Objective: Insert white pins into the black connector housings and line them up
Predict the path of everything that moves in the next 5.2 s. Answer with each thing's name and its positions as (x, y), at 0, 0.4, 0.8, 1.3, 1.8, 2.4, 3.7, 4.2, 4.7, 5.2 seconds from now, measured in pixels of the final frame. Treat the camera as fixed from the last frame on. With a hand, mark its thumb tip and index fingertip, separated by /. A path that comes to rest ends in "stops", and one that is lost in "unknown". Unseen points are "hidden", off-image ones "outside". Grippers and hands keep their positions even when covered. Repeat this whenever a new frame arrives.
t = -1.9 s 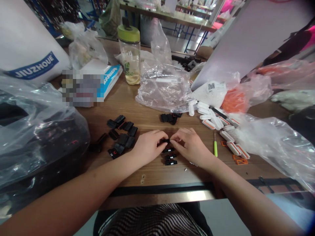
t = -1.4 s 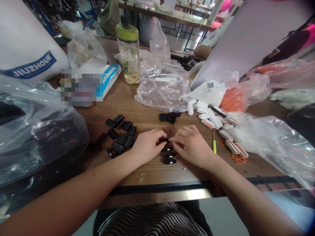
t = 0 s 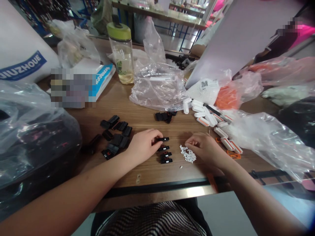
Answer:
black connector housing: (163, 140) (162, 139) (160, 139) (160, 139) (160, 139) (159, 140) (161, 140) (162, 141) (163, 146) (164, 147)
left hand: (160, 142)/(161, 139) (160, 143)/(161, 140) (160, 143)/(159, 142) (160, 143)/(161, 140) (159, 143)/(160, 135) (159, 143)/(161, 135) (160, 143)/(160, 141) (160, 144)/(161, 142) (160, 149)/(162, 147) (159, 141)/(162, 143)
right hand: (188, 144)/(189, 149) (169, 138)/(170, 141) (165, 138)/(165, 141) (168, 141)/(163, 142) (165, 138)/(162, 140) (164, 140)/(164, 143) (168, 141)/(166, 142) (173, 140)/(167, 139) (174, 144)/(169, 146) (171, 124)/(170, 118)

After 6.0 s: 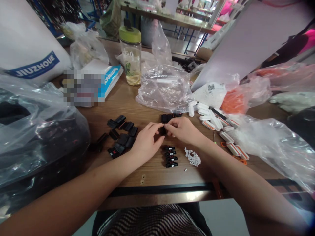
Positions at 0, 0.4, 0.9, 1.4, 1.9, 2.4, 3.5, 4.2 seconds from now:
black connector housing: (163, 130) (160, 134) (163, 136) (164, 137) (165, 139) stops
left hand: (161, 136)/(165, 127) (160, 136)/(163, 132) (163, 138)/(166, 135) (162, 139)/(164, 137) (165, 141)/(165, 139) stops
right hand: (167, 126)/(167, 132) (167, 135)/(164, 135) (190, 148)/(188, 152) (188, 149)/(188, 152) (171, 137)/(171, 140) (173, 141)/(170, 143) (182, 145)/(182, 148) (172, 140)/(170, 141)

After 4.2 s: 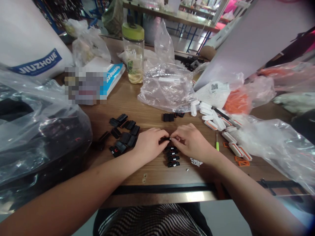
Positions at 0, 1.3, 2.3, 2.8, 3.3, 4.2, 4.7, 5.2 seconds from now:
green-handled awl: (217, 145) (208, 128) (193, 131) stops
right hand: (174, 139)/(172, 140) (210, 122)/(206, 128) (194, 124)/(189, 132) (189, 128)/(186, 136) (194, 124)/(187, 133) (188, 126)/(183, 134) (190, 127)/(184, 135) (193, 127)/(186, 135)

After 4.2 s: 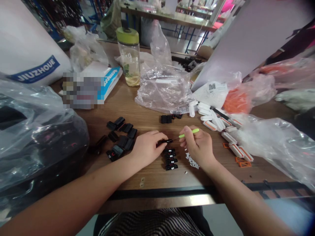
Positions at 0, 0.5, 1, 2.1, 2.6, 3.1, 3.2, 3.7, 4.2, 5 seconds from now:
green-handled awl: (186, 134) (187, 136) (188, 135) (196, 134) (190, 138) (190, 139) (190, 139) (188, 143) (189, 141) (190, 144)
black connector housing: (169, 151) (169, 151) (169, 151) (169, 148) (168, 146) stops
right hand: (185, 128)/(181, 136) (187, 129)/(181, 137) (189, 128)/(183, 136) (196, 126)/(192, 135) (188, 132)/(184, 141) (190, 133)/(185, 141) (190, 132)/(185, 141) (185, 139)/(182, 146) (188, 135)/(183, 143) (187, 138)/(182, 146)

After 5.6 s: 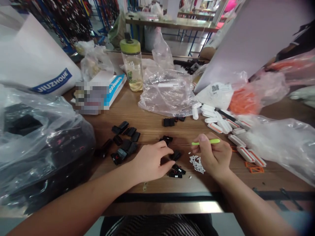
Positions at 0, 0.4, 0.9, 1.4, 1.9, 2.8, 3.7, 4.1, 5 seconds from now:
green-handled awl: (202, 143) (202, 144) (193, 144) (193, 145) (190, 148) (191, 147) (205, 142) (210, 142) (203, 154)
black connector housing: (174, 156) (176, 156) (170, 153) (170, 153) (170, 153) (169, 153) (160, 147) stops
black connector housing: (179, 170) (179, 170) (179, 170) (179, 170) (179, 170) (179, 170) (179, 170) (184, 176) (177, 167)
left hand: (173, 162)/(173, 154) (178, 160)/(176, 154) (169, 156)/(169, 155) (169, 156)/(170, 156) (169, 156)/(170, 155) (169, 156)/(169, 155) (161, 149)/(159, 149) (186, 178)/(187, 170) (175, 165)/(176, 163)
right hand: (199, 137)/(193, 145) (199, 139)/(193, 146) (190, 137)/(187, 148) (190, 138)/(186, 148) (186, 143)/(184, 153) (188, 142)/(185, 150) (205, 135)/(197, 146) (212, 134)/(201, 145) (199, 149)/(194, 157)

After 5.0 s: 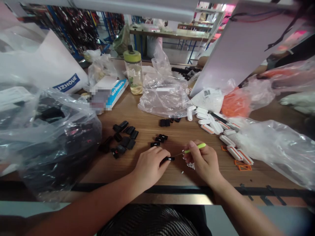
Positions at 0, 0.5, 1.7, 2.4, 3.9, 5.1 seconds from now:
green-handled awl: (192, 149) (192, 153) (190, 156) (189, 157) (201, 155) (190, 155)
black connector housing: (168, 159) (169, 158) (169, 158) (169, 158) (143, 139) (139, 139)
black connector housing: (169, 169) (169, 169) (169, 169) (169, 169) (169, 169) (166, 158)
left hand: (168, 160)/(170, 159) (169, 159)/(169, 159) (169, 160)/(169, 160) (169, 160)/(170, 159) (143, 139)/(143, 138) (167, 159)/(172, 156)
right hand: (189, 144)/(185, 153) (190, 146)/(186, 155) (187, 152)/(183, 158) (185, 152)/(182, 159) (199, 149)/(191, 156) (187, 150)/(182, 157)

